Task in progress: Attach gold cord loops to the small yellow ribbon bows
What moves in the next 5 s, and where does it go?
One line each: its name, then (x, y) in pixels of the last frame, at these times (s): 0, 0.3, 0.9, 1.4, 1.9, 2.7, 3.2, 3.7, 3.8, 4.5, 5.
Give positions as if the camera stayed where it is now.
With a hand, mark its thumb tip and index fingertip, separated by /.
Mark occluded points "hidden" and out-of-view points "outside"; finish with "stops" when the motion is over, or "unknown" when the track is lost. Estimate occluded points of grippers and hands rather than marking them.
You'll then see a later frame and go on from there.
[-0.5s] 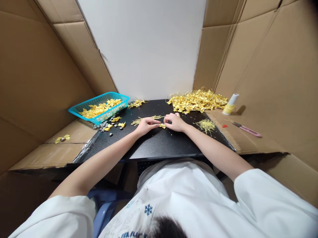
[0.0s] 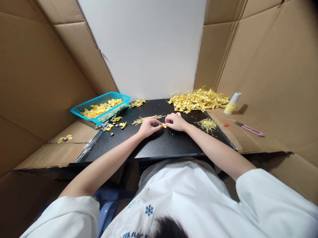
small yellow ribbon bow with bell and gold loop: (164, 126) (164, 125) (166, 125) (165, 124) (164, 124) (168, 131) (168, 129) (172, 133) (171, 134) stops
pink-handled thread snips: (249, 129) (249, 129) (249, 129) (249, 129) (249, 129) (245, 125) (233, 120) (177, 130) (177, 131) stops
thin curved gold thread: hidden hidden hidden hidden (166, 119) (173, 121) (173, 123) stops
left hand: (162, 126)/(161, 125) (163, 125)/(163, 125) (165, 124)/(164, 125) (164, 123)/(164, 124) (164, 124)/(163, 125) (169, 129)/(167, 131) (170, 127)/(167, 128) (172, 131)/(171, 131) (172, 132)/(172, 131) stops
right hand: (166, 124)/(168, 125) (165, 124)/(168, 125) (165, 123)/(166, 124) (167, 120)/(168, 122) (167, 119)/(169, 120) (236, 126)/(243, 125) (234, 116)/(232, 119) (176, 128)/(176, 134) (177, 130)/(178, 135) (177, 133)/(177, 137) (176, 133)/(177, 137)

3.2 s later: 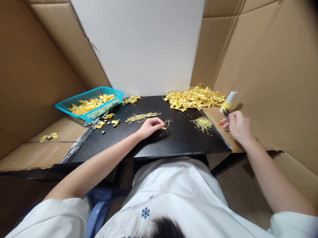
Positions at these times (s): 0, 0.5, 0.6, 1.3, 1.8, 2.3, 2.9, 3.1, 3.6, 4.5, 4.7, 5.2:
small yellow ribbon bow with bell and gold loop: (163, 128) (167, 131) (166, 133) (167, 135) (167, 135) (167, 136) (167, 135) (162, 118) (149, 104) (159, 116) stops
pink-handled thread snips: (229, 119) (172, 129) (173, 130) (173, 133) (173, 133) (183, 125) (239, 122) (241, 123) (243, 126) stops
thin curved gold thread: (168, 121) (169, 121) (168, 121) (168, 122) (169, 122) (169, 124) (168, 125) (167, 121) (162, 113) (169, 124) stops
left hand: (165, 125)/(162, 126) (167, 129)/(166, 129) (167, 130)/(167, 130) (166, 133)/(169, 129) (166, 132)/(170, 129) (161, 125)/(164, 121) (167, 139)/(165, 137) (163, 119)/(162, 122) (149, 103)/(149, 105) (161, 116)/(160, 111) (165, 121)/(162, 112) (163, 117)/(159, 113)
right hand: (229, 115)/(227, 118) (171, 127)/(171, 132) (173, 128)/(173, 134) (173, 131)/(173, 136) (172, 132)/(172, 136) (183, 124)/(182, 127) (234, 121)/(237, 123) (221, 116)/(222, 112) (167, 119)/(167, 122) (162, 113)/(163, 114) (164, 114)/(163, 116) (163, 117)/(162, 117)

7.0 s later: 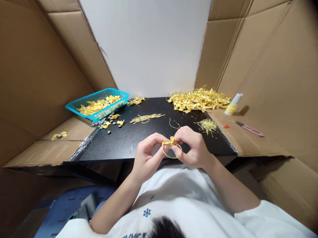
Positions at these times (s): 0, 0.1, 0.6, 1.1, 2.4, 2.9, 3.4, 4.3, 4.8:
small yellow ribbon bow with bell and gold loop: (171, 142) (171, 143) (171, 144) (170, 145) (172, 147) (173, 144) (175, 146) (174, 146) (174, 148)
left hand: (170, 145)/(171, 146) (169, 146)/(171, 147) (167, 148)/(166, 150) (169, 147)/(165, 155) (170, 148)/(167, 157) (170, 148)/(172, 151) (172, 148)/(172, 154) (172, 149)/(170, 157) (170, 148)/(168, 157)
right hand: (173, 146)/(178, 149) (175, 146)/(177, 150) (175, 146)/(178, 153) (174, 147)/(179, 156) (177, 148)/(183, 157) (179, 147)/(181, 152) (181, 147)/(183, 155) (175, 154)/(178, 153) (178, 150)/(184, 156)

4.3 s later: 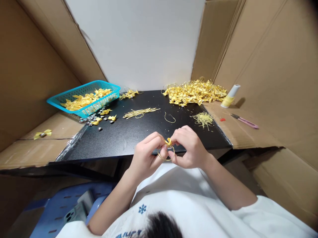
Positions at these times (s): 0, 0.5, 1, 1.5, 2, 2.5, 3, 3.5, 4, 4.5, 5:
small yellow ribbon bow with bell and gold loop: (169, 142) (169, 144) (169, 144) (174, 143) (178, 140) (179, 136) stops
pink-handled thread snips: (245, 122) (245, 122) (245, 122) (245, 122) (242, 121) (233, 123) (196, 140) (192, 139) (191, 138) (191, 139) (195, 137)
left hand: (167, 145)/(164, 153) (164, 144)/(163, 154) (168, 148)/(166, 155) (170, 141)/(167, 151) (172, 139)/(174, 147) (174, 138)/(176, 147) (176, 137)/(179, 147) (178, 138)/(177, 152) (179, 138)/(179, 150) (178, 140)/(178, 153) (177, 139)/(180, 149)
right hand: (170, 150)/(173, 148) (174, 146)/(180, 152) (173, 146)/(178, 153) (192, 132)/(191, 131) (236, 120)/(240, 124) (233, 122)/(226, 122) (194, 144)/(191, 143) (189, 144)/(188, 143) (189, 143)/(187, 142) (188, 143)/(186, 143) (191, 140)/(190, 142)

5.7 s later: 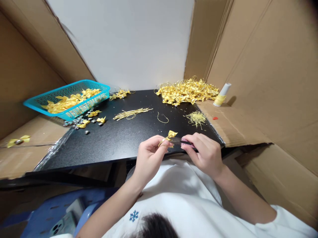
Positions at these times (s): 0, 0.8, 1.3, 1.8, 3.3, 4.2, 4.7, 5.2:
small yellow ribbon bow with bell and gold loop: (171, 137) (171, 137) (171, 135) (170, 135) (192, 123) stops
pink-handled thread snips: (183, 142) (187, 141) (184, 143) (183, 142) (211, 129) (208, 127) (208, 126) (214, 123)
left hand: (169, 140)/(173, 150) (169, 140)/(173, 148) (170, 141)/(170, 153) (170, 141)/(172, 149) (193, 127)/(192, 132) (196, 126)/(193, 132) (195, 125)/(195, 129) (193, 124)/(194, 129)
right hand: (183, 145)/(182, 141) (186, 141)/(185, 141) (183, 147)/(183, 142) (182, 145)/(182, 142) (208, 131)/(203, 129) (205, 128)/(200, 128) (205, 127)/(200, 126) (213, 122)/(207, 122)

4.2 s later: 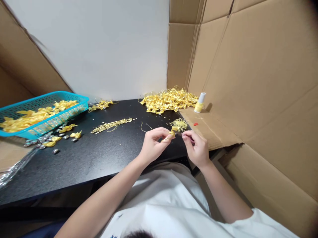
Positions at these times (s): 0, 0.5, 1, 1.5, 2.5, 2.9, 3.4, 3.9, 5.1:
small yellow ribbon bow with bell and gold loop: (173, 133) (174, 132) (173, 132) (168, 131) (148, 116) (148, 119) (145, 123) hidden hidden
pink-handled thread snips: (185, 136) (186, 134) (192, 130) (209, 125) (210, 129) stops
left hand: (175, 135)/(174, 140) (175, 134)/(176, 138) (173, 133)/(175, 137) (166, 138)/(166, 137) (140, 119)/(139, 119) (147, 124)/(147, 121) (148, 126)/(144, 122) (138, 121)/(137, 111) (129, 122)/(133, 118)
right hand: (184, 136)/(181, 136) (185, 135)/(181, 134) (192, 130)/(188, 129) (207, 124)/(208, 127) (148, 114)/(152, 118) (148, 117)/(151, 119) (146, 117)/(149, 122) (173, 170)/(162, 185) (154, 166)/(150, 168)

